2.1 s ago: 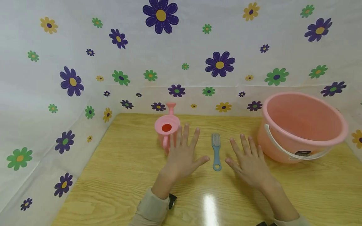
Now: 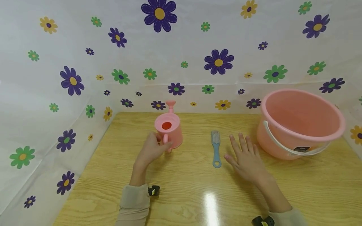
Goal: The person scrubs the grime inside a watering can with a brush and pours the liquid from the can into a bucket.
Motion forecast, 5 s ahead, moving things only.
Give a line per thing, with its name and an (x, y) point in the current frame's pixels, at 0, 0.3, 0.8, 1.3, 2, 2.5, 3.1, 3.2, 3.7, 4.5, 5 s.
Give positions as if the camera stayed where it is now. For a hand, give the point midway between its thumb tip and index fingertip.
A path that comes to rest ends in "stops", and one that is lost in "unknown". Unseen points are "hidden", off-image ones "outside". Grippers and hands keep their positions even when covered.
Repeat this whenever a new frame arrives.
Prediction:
small pink watering can: (169, 129) (170, 129) (169, 130) (168, 130) (168, 130) (167, 129) (166, 130) (166, 129) (167, 129) (168, 124) (170, 121)
blue scrub brush: (216, 148) (216, 148) (216, 148) (216, 148) (218, 146) (218, 149) (218, 151) (218, 151) (218, 150) (227, 145) (229, 136)
right hand: (220, 143) (217, 143) (213, 147) (207, 154) (213, 148) (213, 150) (214, 154) (214, 154) (215, 153) (221, 146) (222, 140)

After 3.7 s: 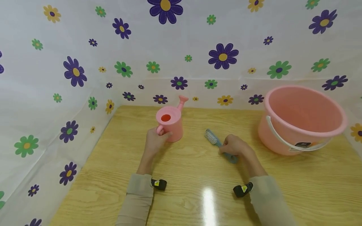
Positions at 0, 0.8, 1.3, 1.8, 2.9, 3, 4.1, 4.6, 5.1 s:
small pink watering can: (170, 123) (171, 119) (175, 116) (176, 116) (186, 123) (186, 123) (191, 127) (189, 127) (187, 124)
blue scrub brush: (220, 145) (229, 140) (231, 132) (231, 128) (199, 114) (198, 114) (189, 119) (188, 119) (186, 117)
left hand: (163, 132) (161, 129) (164, 128) (165, 129) (172, 134) (172, 134) (178, 136) stops
right hand: (217, 148) (222, 141) (224, 135) (224, 133) (195, 114) (192, 114) (183, 116) stops

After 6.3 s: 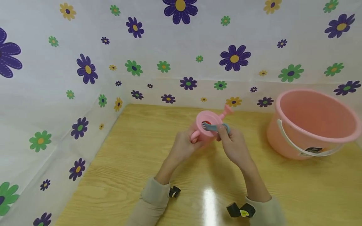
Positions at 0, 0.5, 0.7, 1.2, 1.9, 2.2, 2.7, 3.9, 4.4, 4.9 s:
left hand: (195, 137) (195, 142) stops
right hand: (211, 132) (208, 132) (208, 127) (206, 131) (209, 132) (218, 130) (208, 134) (210, 134) (225, 131) (208, 132)

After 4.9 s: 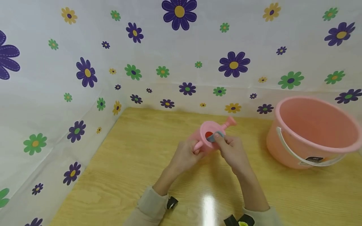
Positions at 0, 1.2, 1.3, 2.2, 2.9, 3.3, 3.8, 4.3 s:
blue scrub brush: (213, 137) (223, 135) (223, 135) (223, 138) (224, 136) (217, 138) stops
right hand: (206, 138) (226, 137) (226, 137) (221, 129) (222, 129) (214, 132) stops

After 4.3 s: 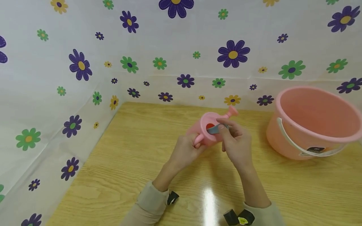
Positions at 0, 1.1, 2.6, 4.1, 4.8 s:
small pink watering can: (209, 130) (210, 134) (215, 137) (210, 132) (210, 133)
right hand: (211, 122) (206, 128) (217, 124) (204, 127) (211, 123)

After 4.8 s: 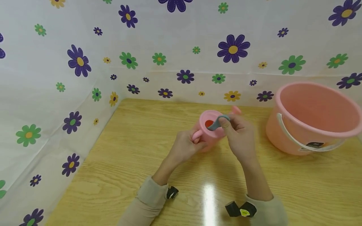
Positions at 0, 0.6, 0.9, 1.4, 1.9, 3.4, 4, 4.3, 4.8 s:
small pink watering can: (210, 129) (211, 129) (212, 126) (212, 126) (212, 126) (212, 124) (213, 125) (213, 125) (217, 127)
blue scrub brush: (215, 125) (215, 125) (214, 124) (218, 120) (214, 124) (217, 123) (221, 121) (216, 124) (226, 122)
left hand: (196, 141) (198, 139) (198, 138) (199, 136) (197, 136) (197, 135) (200, 134) (199, 135) (200, 139)
right hand: (211, 119) (208, 120) (208, 120) (214, 117) (206, 122) (211, 119) (217, 116) (209, 121) (224, 115)

